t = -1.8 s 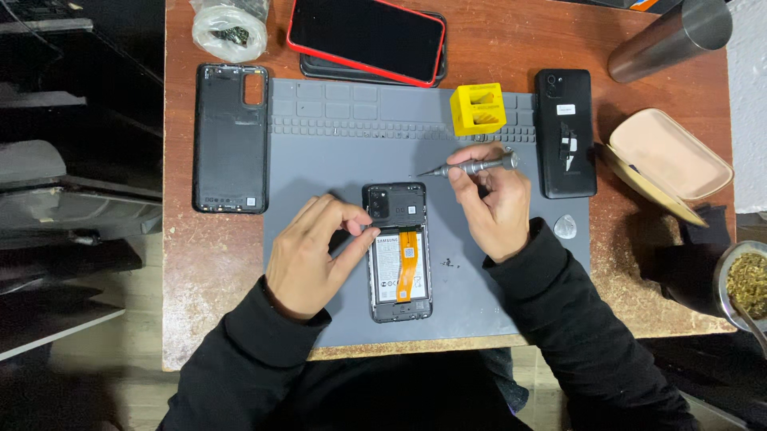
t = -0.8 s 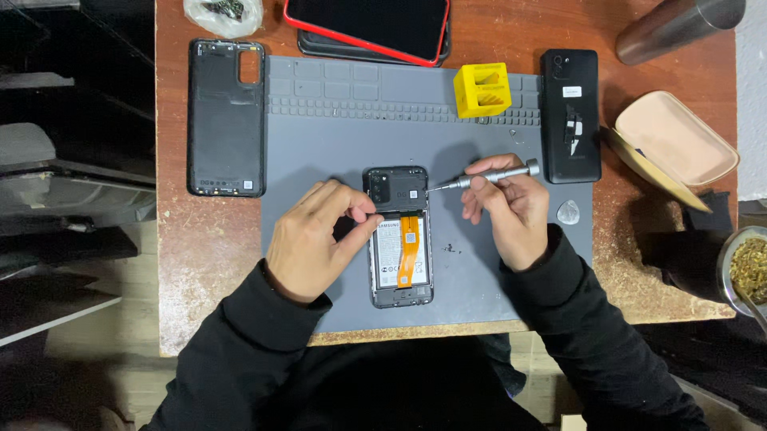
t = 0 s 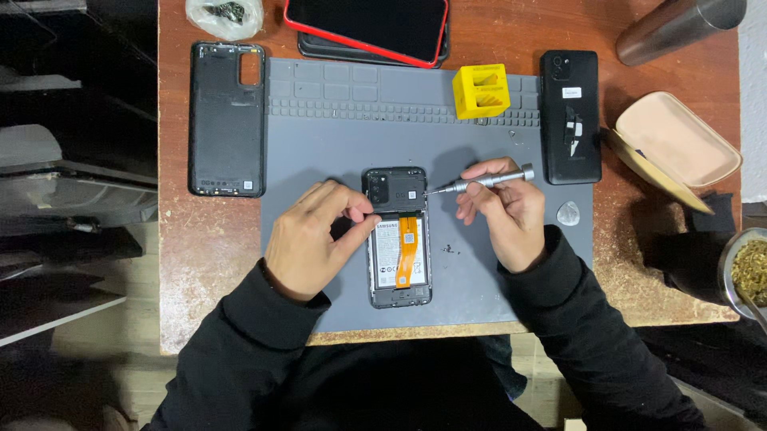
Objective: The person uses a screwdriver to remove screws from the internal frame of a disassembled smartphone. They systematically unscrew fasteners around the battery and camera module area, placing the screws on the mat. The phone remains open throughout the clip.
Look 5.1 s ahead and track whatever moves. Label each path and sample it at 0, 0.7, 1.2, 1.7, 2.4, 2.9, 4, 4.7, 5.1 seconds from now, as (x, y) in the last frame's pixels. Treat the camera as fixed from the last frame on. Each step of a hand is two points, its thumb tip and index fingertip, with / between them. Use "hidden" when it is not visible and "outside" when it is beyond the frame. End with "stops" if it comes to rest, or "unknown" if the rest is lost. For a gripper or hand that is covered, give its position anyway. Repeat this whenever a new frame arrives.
silver precision screwdriver: (484, 182) (486, 181) (482, 189) (467, 174) (467, 169) (469, 167) (461, 170) stops
right hand: (471, 184)/(466, 180) (474, 182)/(468, 178) (466, 190)/(466, 186) (436, 176)/(440, 179) (437, 182)/(439, 181) (443, 174)/(444, 177) (439, 182)/(442, 176) (429, 171)/(445, 179) (433, 185)/(448, 180)

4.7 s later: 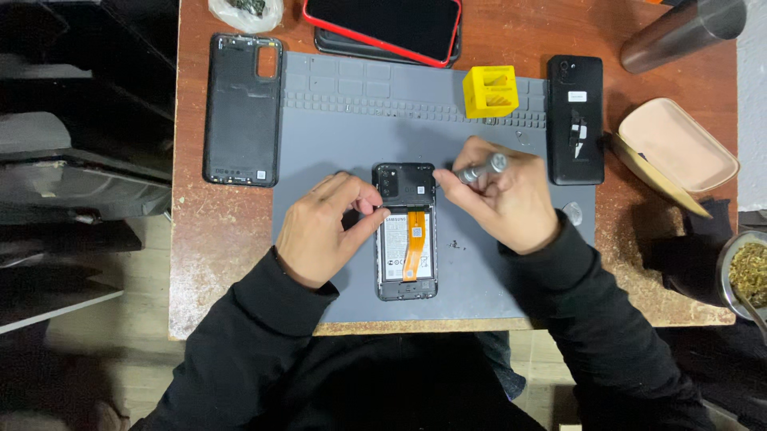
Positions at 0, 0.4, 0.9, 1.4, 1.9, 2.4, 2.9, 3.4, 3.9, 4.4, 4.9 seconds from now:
silver precision screwdriver: (476, 172) (471, 171) (478, 172) (478, 176) (475, 173) (482, 177) (504, 152) (484, 155) (479, 155) (484, 151) (485, 151)
left hand: (381, 209)/(374, 206) (382, 209)/(375, 207) (381, 209)/(374, 205) (382, 211)/(372, 207) (382, 210)/(375, 206) (412, 231)/(393, 168) (395, 212)/(393, 175) (392, 209)/(392, 195) (393, 206)/(394, 194) (394, 204)/(394, 194) (393, 196)/(392, 186)
right hand: (438, 169)/(453, 177) (442, 183)/(456, 178) (442, 178)/(456, 171) (438, 174)/(450, 177) (440, 179)/(455, 179) (441, 176)/(456, 180) (456, 152)/(460, 154) (459, 155)/(458, 152) (455, 156)/(455, 149) (464, 151)/(461, 147) (468, 148)/(464, 146)

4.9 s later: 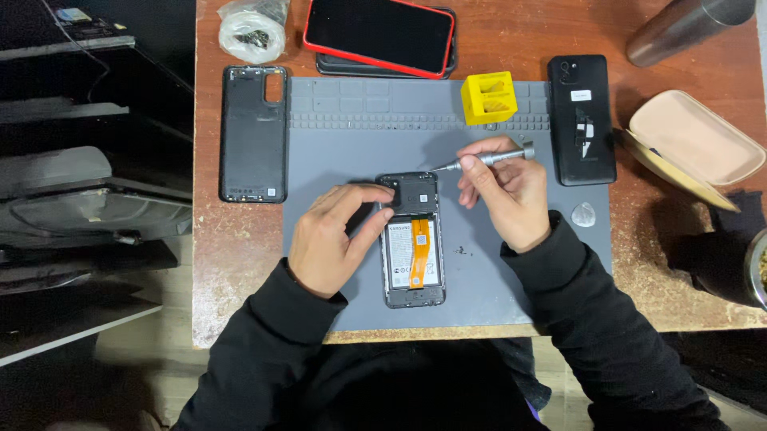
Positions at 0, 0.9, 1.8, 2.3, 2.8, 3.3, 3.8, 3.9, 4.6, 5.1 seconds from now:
silver precision screwdriver: (483, 159) (489, 163) (486, 163) (497, 159) (509, 179) (460, 182) (449, 186) (447, 185) (472, 162) (471, 159)
left hand: (391, 209)/(390, 199) (430, 189)/(421, 161) (431, 185)/(422, 167) (425, 184)/(417, 169) (428, 185)/(419, 171) (424, 183)/(411, 177) (418, 185)/(412, 187) (420, 186)/(413, 188) (394, 159)/(373, 157) (322, 126)/(379, 127)
right hand: (466, 158)/(462, 156) (471, 161)/(465, 159) (466, 164)/(461, 163) (476, 158)/(471, 155) (486, 159)/(468, 171) (435, 178)/(436, 176) (432, 188)/(437, 184) (431, 188)/(435, 183) (453, 167)/(461, 166) (453, 163)/(461, 163)

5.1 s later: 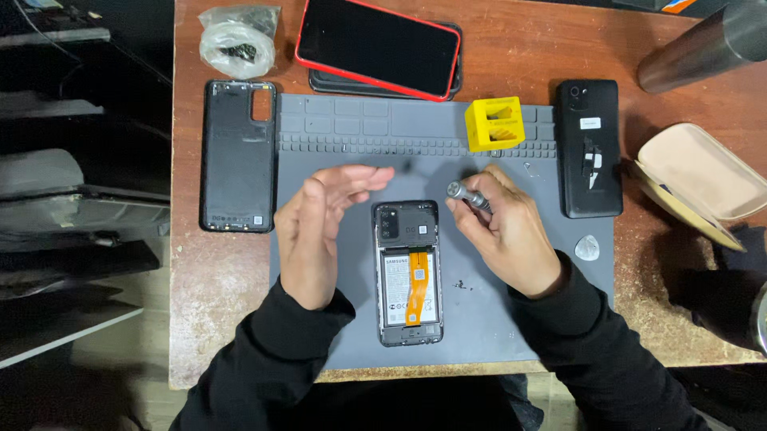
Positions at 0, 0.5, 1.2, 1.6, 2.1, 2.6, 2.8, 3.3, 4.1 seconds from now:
silver precision screwdriver: (473, 199) (468, 202) (443, 221) (441, 216) (397, 223) (395, 226) (396, 227) (421, 193) (422, 210)
left hand: (308, 181)/(374, 174) (309, 174)/(367, 172) (310, 172)/(367, 172) (299, 171)/(364, 170) (309, 173)/(367, 172) (310, 173)/(366, 172) (311, 173)/(366, 173) (364, 200)/(362, 186) (365, 228)/(353, 218)
right hand: (454, 202)/(462, 202) (454, 202)/(458, 202) (434, 230)/(436, 223) (430, 223)/(432, 218) (394, 224)/(390, 214) (385, 222)/(380, 216) (387, 221)/(381, 216) (408, 195)/(408, 179) (434, 197)/(432, 194)

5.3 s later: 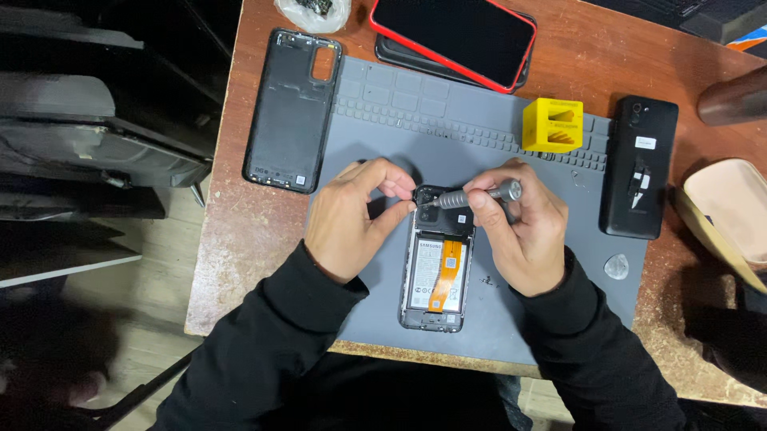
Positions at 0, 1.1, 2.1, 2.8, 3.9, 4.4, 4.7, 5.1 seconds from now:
silver precision screwdriver: (465, 198) (461, 203) (460, 204) (456, 208) (456, 179) (452, 185) (451, 190) (447, 182)
left hand: (412, 205)/(408, 192) (412, 204)/(407, 193) (411, 204)/(406, 193) (413, 202)/(405, 192) (409, 198)/(414, 192) (418, 206)/(420, 194) (441, 214)/(434, 189) (436, 213)/(435, 157)
right hand: (479, 189)/(478, 190) (472, 194)/(473, 196) (471, 199)/(471, 198) (465, 197)/(467, 199) (459, 159)/(465, 165) (423, 186)/(450, 187) (417, 189)/(443, 190) (418, 190)/(435, 180)

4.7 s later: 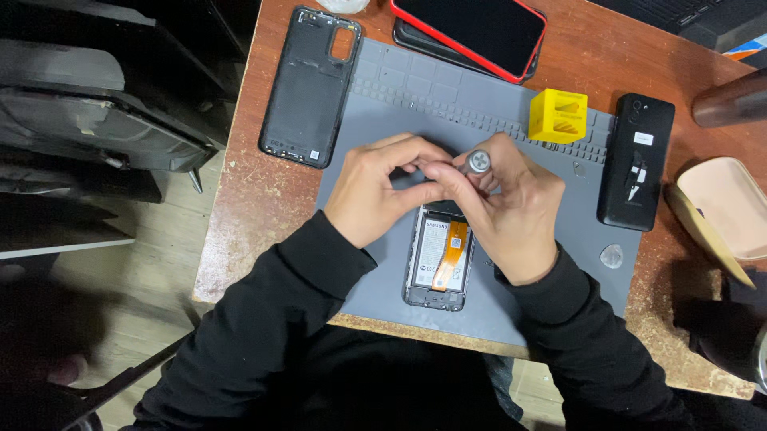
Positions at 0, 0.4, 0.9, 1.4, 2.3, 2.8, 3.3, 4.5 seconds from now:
silver precision screwdriver: (469, 166) (464, 160) (467, 167) (473, 161) (464, 156) (469, 168) (534, 173) (544, 225)
left hand: (457, 189)/(452, 165) (452, 188)/(455, 133) (449, 185)/(449, 140) (448, 176)/(460, 135) (459, 192)/(460, 135) (452, 186)/(460, 140) (445, 178)/(443, 131) (419, 264)/(425, 252)
right hand: (435, 164)/(461, 167) (435, 166)/(452, 158) (428, 173)/(442, 161) (441, 171)/(448, 161) (439, 165)/(444, 156) (429, 171)/(443, 164) (519, 160)/(513, 163) (549, 246)/(533, 235)

